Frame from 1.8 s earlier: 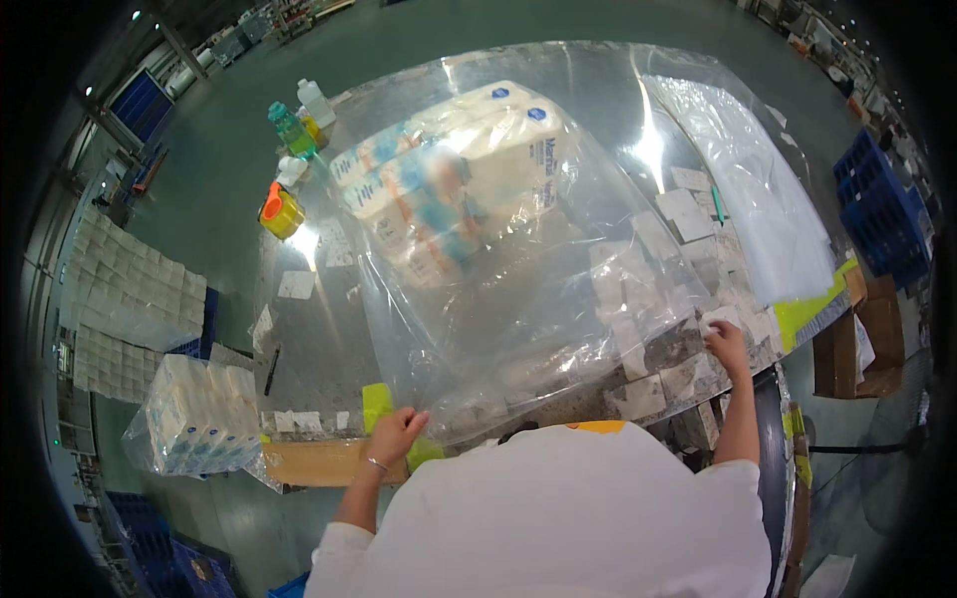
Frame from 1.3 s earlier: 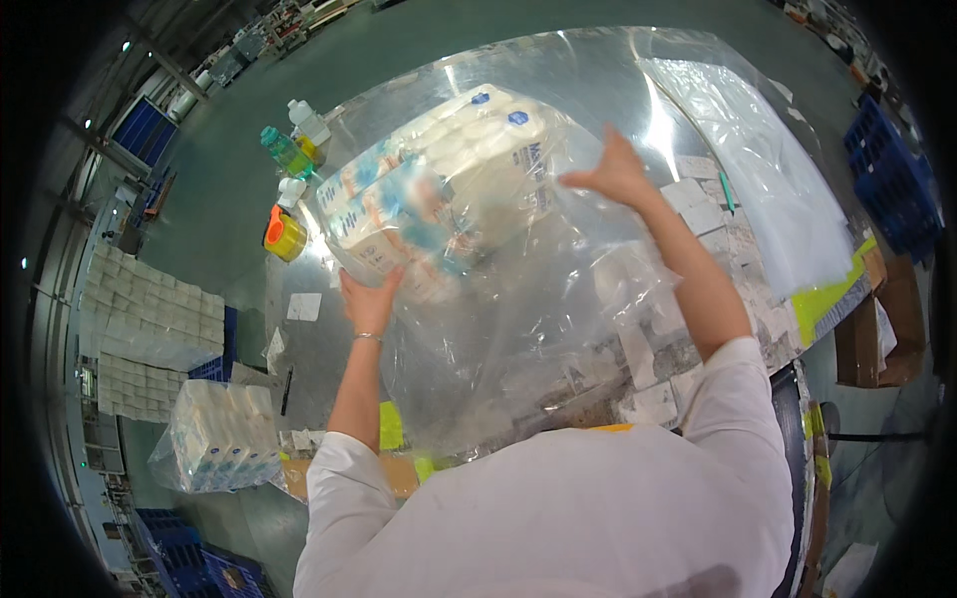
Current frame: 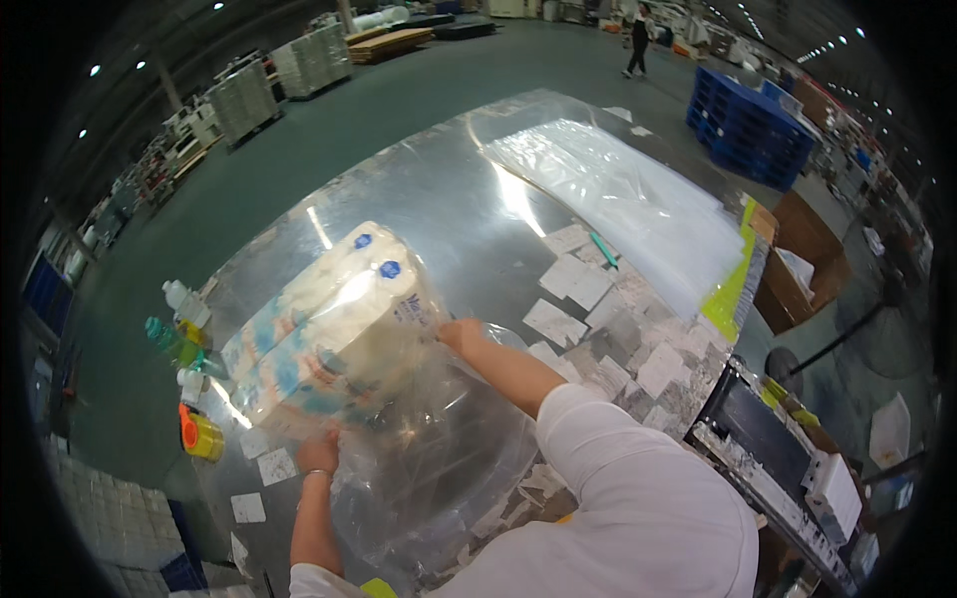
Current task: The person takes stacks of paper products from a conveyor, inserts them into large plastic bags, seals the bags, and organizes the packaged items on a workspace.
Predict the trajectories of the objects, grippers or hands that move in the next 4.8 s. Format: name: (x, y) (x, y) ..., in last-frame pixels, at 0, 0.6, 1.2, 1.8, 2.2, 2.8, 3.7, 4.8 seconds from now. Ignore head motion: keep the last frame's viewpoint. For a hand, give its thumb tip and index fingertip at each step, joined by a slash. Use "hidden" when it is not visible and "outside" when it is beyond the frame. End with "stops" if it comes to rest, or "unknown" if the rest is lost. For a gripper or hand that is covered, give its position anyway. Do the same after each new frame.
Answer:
large clear plastic bag of paper roll packs: (381, 374) (386, 386) (390, 379) (384, 397) stops
wrapped pack of white paper rolls: (834, 498) (834, 498) (834, 498) (834, 498) (778, 369) (697, 328) (708, 420) (713, 437)
left hand: (337, 438)/(329, 441) (378, 538)/(351, 537) (402, 569)/(380, 570) (373, 570)/(353, 573) (385, 547)/(360, 545) (585, 365)/(594, 367) (582, 399)/(586, 394) (640, 532)/(605, 455)
right hand: (446, 340)/(445, 337) (566, 391)/(574, 389) (594, 399)/(600, 398) (582, 404)/(585, 404) (726, 378)/(729, 367) (668, 368)/(660, 364) (666, 419)/(638, 406) (748, 377)/(708, 362)

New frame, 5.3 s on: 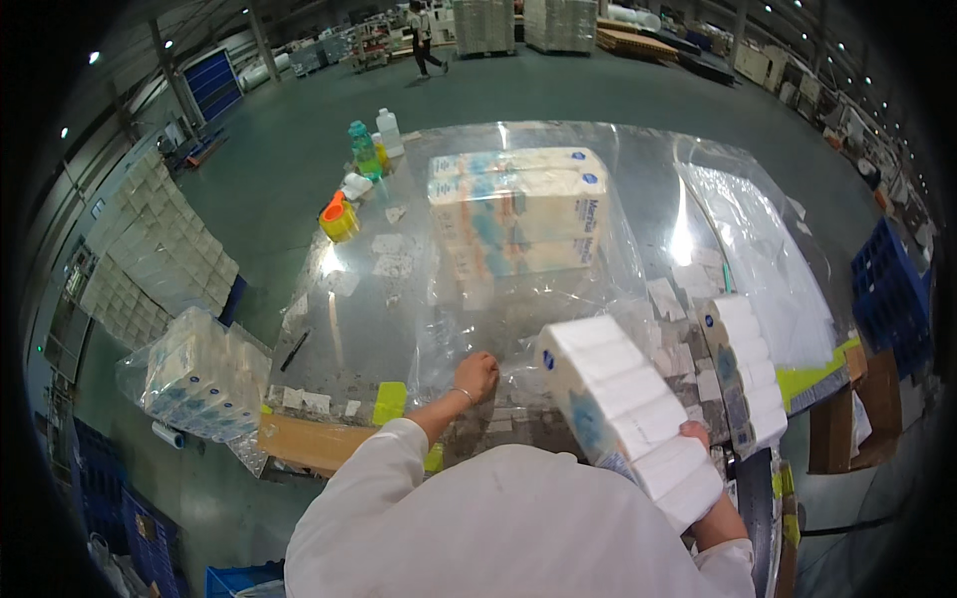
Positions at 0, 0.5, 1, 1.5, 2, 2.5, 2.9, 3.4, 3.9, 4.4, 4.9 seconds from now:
large clear plastic bag of paper roll packs: (519, 269) (519, 260) (527, 267) (522, 292) (517, 280) (517, 280) (517, 280) (517, 280) (507, 284) (507, 271) (504, 276)
wrapped pack of white paper rolls: (628, 419) (582, 391) (549, 307) (512, 284) stops
wrapped pack of white paper rolls: (743, 374) (743, 374) (743, 374) (743, 374) (733, 362) (707, 363) (731, 358) (727, 406) (621, 436) (584, 394) (528, 307)
left hand: (498, 370)/(495, 362) (500, 320)/(495, 323) (519, 383)/(524, 376) (492, 409)/(493, 399) (615, 432)/(627, 416) (650, 368)/(647, 375) (675, 398)/(668, 362) (609, 425)/(617, 381) (463, 329)/(454, 327) (537, 357)/(509, 358) (567, 402)/(555, 400)
right hand: (679, 401)/(647, 396) (631, 383)/(602, 387) (569, 291)/(583, 291) (643, 384)/(641, 377) (745, 395)/(751, 403) (709, 383)/(703, 386) (724, 395)/(707, 390) (777, 414)/(762, 400) (716, 375)/(689, 368) (640, 380)/(606, 383) (587, 284)/(581, 280)

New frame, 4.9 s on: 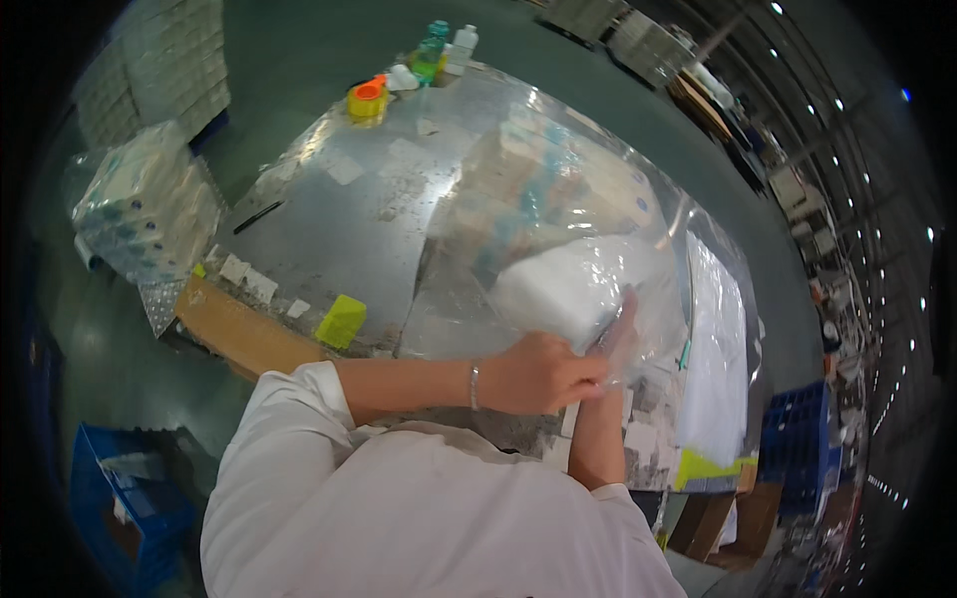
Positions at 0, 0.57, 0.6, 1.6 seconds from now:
large clear plastic bag of paper roll packs: (546, 239) (536, 250) (538, 251) (514, 254)
wrapped pack of white paper rolls: (516, 247) (516, 247) (516, 247) (527, 262)
wrapped pack of white paper rolls: (576, 284) (565, 210) (565, 210) (546, 219)
left hand: (592, 392)/(582, 385) (528, 390)/(520, 385) (520, 390)/(512, 384) (463, 251)/(445, 251)
right hand: (622, 292)/(611, 285) (625, 310)/(641, 302) (627, 326)/(642, 318) (571, 319)/(569, 316)

